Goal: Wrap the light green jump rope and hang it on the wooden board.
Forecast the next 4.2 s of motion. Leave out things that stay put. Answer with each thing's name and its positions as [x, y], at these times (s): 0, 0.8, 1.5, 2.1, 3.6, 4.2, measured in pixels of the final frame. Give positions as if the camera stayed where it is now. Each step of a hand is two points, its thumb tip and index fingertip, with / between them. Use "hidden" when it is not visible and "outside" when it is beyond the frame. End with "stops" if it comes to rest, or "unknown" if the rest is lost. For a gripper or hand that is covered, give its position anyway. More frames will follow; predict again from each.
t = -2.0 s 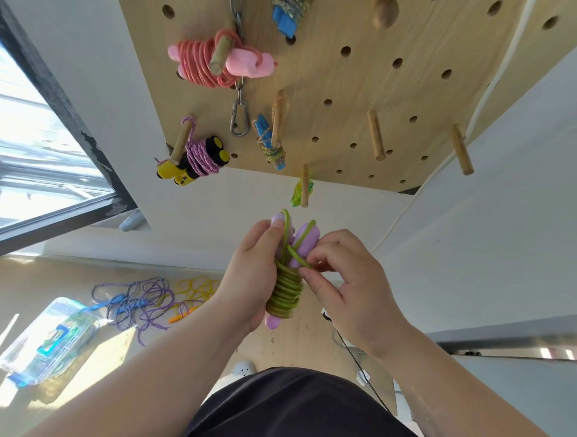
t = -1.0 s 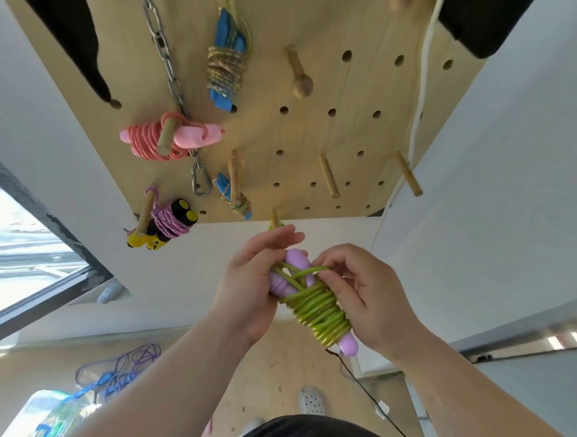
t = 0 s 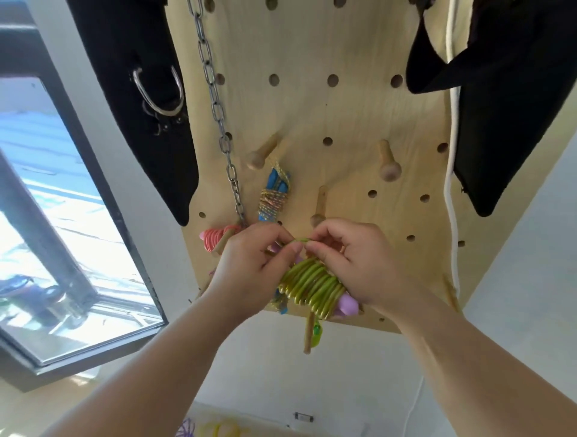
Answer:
light green jump rope with lilac handles: [315, 287] [331, 258] [329, 249] [331, 227] [332, 220] [325, 229]
left hand: [297, 240]/[295, 251] [307, 220]/[312, 230] [307, 213]/[307, 220] [297, 218]/[307, 209] [304, 248]/[308, 215] [226, 367]/[223, 346]
right hand: [307, 244]/[307, 248] [325, 221]/[326, 225] [336, 207]/[330, 207] [338, 235]/[333, 203] [335, 235]/[337, 202] [280, 344]/[283, 334]

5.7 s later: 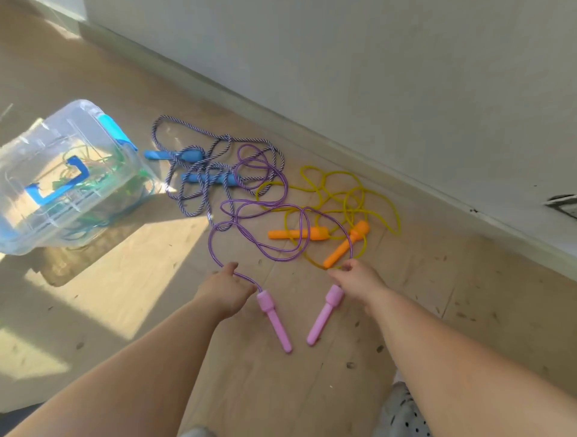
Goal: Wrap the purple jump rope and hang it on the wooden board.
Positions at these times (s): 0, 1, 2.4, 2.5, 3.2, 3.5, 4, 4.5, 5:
purple jump rope with pink handles: [279, 252] [280, 287] hidden hidden hidden hidden hidden hidden hidden
left hand: [254, 283]/[235, 263] [225, 333]/[219, 348] unknown
right hand: [330, 271]/[335, 268] [396, 327]/[391, 348] unknown

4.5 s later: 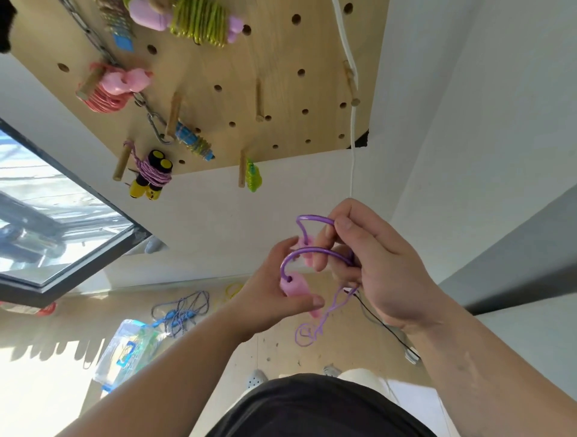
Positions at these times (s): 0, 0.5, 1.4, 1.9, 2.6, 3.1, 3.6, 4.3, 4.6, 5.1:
purple jump rope with pink handles: [302, 275] [322, 251] [303, 238] [268, 244] [243, 222] [255, 236] [263, 239] [292, 278] [300, 274] [297, 254]
left hand: [324, 303]/[307, 244] [319, 273]/[315, 254] [298, 260]/[304, 228] [282, 250]/[282, 220] [262, 206]/[247, 191] [275, 219]/[261, 196] [281, 215]/[265, 207] [273, 277]/[277, 268] [279, 279]/[280, 270] [287, 277]/[276, 269]
right hand: [338, 219]/[333, 244] [385, 208]/[377, 230] [326, 263]/[308, 228] [304, 243]/[304, 276] [285, 265]/[275, 222] [297, 269]/[281, 254] [297, 280]/[308, 272] [309, 278]/[311, 272] [308, 289]/[304, 240] [339, 260]/[352, 280]

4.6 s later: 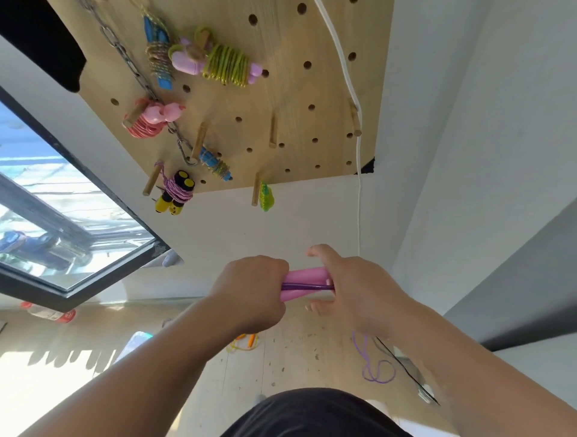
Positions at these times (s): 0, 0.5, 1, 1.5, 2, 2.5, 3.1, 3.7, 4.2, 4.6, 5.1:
purple jump rope with pink handles: [299, 284] [296, 264] [313, 321] [303, 270] [297, 246] [315, 296] [298, 274] [303, 250] [301, 249] [312, 294] [315, 299]
left hand: [280, 288]/[281, 279] [287, 286]/[277, 277] [289, 338]/[286, 326] [278, 272]/[283, 269] [302, 272]/[291, 261] [299, 325]/[292, 306] [279, 281]/[279, 281] [310, 280]/[302, 269] [302, 283]/[296, 273] [291, 328]/[289, 310] [284, 300]/[286, 300]
right hand: [306, 298]/[304, 253] [334, 272]/[347, 291] [340, 297]/[350, 296] [325, 256]/[333, 276] [363, 247]/[343, 259] [348, 272]/[345, 283] [305, 270]/[311, 268] [341, 253]/[339, 244] [351, 245]/[340, 264] [332, 284]/[340, 296] [323, 270]/[332, 278]

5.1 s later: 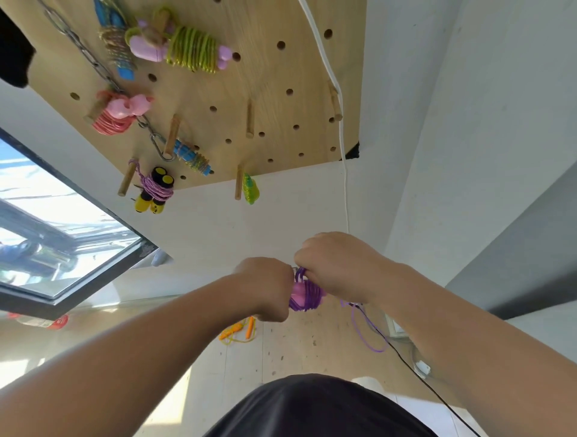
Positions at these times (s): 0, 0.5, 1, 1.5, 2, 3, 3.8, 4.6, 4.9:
purple jump rope with pink handles: [304, 294] [293, 240] [295, 236] [296, 253] [304, 256] [261, 258] [183, 244] [183, 235] [192, 234]
left hand: [272, 297]/[274, 296] [290, 261]/[280, 257] [303, 270]/[298, 257] [305, 289]/[295, 271] [311, 271]/[321, 272] [242, 283]/[237, 266] [157, 269]/[196, 264] [181, 272]/[178, 236] [186, 261]/[187, 246]
right hand: [310, 263]/[319, 271] [320, 260]/[321, 260] [336, 231]/[331, 245] [321, 243]/[318, 216] [315, 240]/[309, 241] [276, 262]/[289, 278] [217, 241]/[214, 254] [196, 223]/[198, 242] [192, 229]/[197, 245]

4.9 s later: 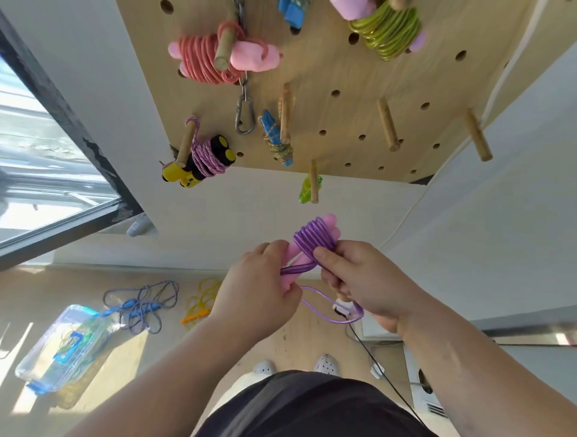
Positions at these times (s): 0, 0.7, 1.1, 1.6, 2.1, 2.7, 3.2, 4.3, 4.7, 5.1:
purple jump rope with pink handles: [307, 251] [310, 254] [313, 259] [314, 257] [316, 243] [321, 244] [291, 241] [332, 243] [335, 232] [330, 229]
left hand: [287, 282]/[287, 262] [306, 290]/[324, 277] [317, 282]/[353, 281] [308, 253]/[325, 266] [315, 272]/[295, 243] [297, 242]/[299, 241] [279, 229]/[275, 238] [305, 225]/[310, 234] [320, 267]/[321, 232] [324, 262]/[331, 244]
right hand: [316, 249]/[327, 273] [330, 238]/[338, 238] [313, 249]/[321, 241] [318, 237]/[323, 248] [328, 235]/[320, 249] [335, 253]/[331, 225] [329, 238]/[330, 223] [343, 239]/[344, 252] [351, 240]/[348, 253] [355, 239]/[348, 228]

